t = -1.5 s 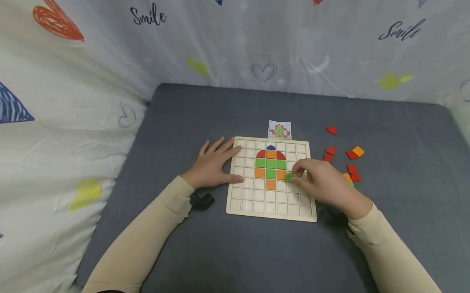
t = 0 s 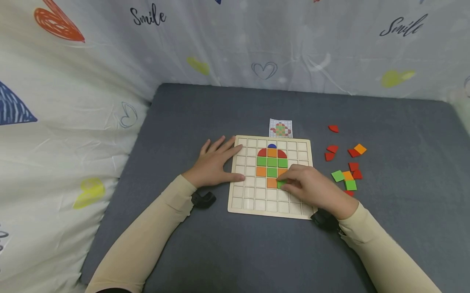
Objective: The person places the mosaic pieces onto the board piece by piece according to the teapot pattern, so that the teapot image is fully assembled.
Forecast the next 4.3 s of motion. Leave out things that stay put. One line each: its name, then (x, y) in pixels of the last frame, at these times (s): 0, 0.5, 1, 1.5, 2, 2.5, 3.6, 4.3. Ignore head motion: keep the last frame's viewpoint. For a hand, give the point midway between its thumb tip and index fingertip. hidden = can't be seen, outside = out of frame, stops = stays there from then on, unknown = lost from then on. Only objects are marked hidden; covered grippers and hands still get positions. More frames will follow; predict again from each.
green square tile: (338, 176) (338, 176) (338, 175) (337, 174) (337, 176) (324, 172) (270, 171) (259, 179)
right hand: (278, 186) (280, 185) (303, 174) (329, 174) (330, 178) (320, 173) (269, 173) (257, 180)

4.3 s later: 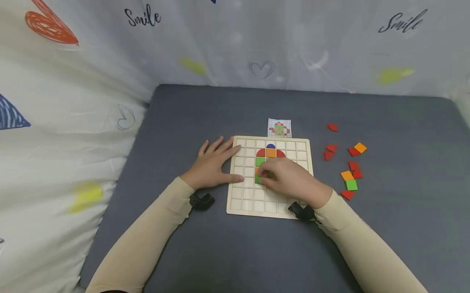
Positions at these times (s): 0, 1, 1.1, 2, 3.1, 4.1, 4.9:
orange square tile: (347, 176) (347, 176) (347, 176) (347, 176) hidden (348, 176) (331, 172)
right hand: (256, 181) (257, 183) (257, 183) (260, 177) (320, 168) (345, 178) (326, 173)

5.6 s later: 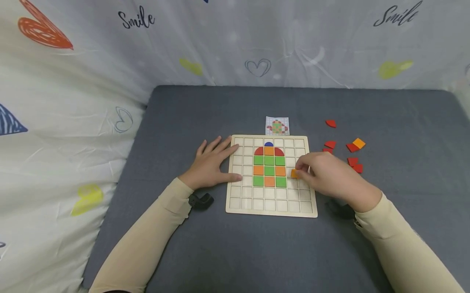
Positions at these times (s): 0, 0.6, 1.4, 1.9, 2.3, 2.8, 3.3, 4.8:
orange square tile: (295, 174) (282, 185) (281, 193) stops
green square tile: (348, 180) (348, 180) (348, 180) (348, 180) (348, 180) (348, 181) (347, 181) (313, 176)
right hand: (295, 175) (283, 186) (282, 194) (283, 195) (295, 184) (323, 172) (342, 176) (313, 179)

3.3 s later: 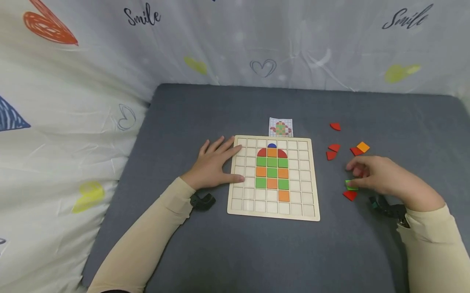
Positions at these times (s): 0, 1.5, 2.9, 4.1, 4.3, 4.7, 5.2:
green square tile: (351, 185) (316, 179) (272, 188) (272, 194) stops
right hand: (346, 179) (317, 182) (272, 190) (277, 182) (291, 169) (327, 146) (358, 143)

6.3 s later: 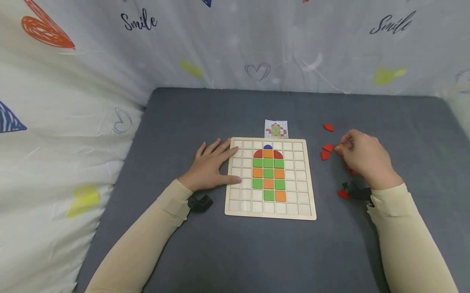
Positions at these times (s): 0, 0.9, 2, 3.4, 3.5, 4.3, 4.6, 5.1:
orange square tile: (339, 147) (268, 181) (256, 195) stops
right hand: (338, 146) (266, 180) (254, 194) (307, 152) (309, 152) (319, 153) (322, 147) (320, 152)

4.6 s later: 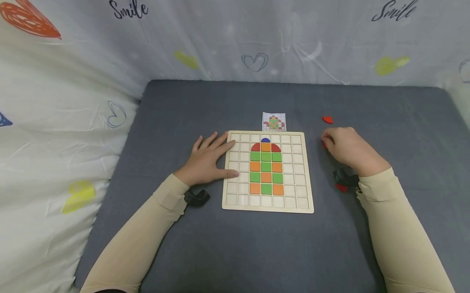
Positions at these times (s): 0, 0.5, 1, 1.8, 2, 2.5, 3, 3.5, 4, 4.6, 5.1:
red quarter-circle tile: (324, 146) (320, 146) (309, 142) (288, 157) stops
right hand: (320, 141) (318, 146) (305, 145) (285, 157) (283, 158) (283, 159) (283, 160) (290, 151) (322, 137) (325, 138) (325, 142)

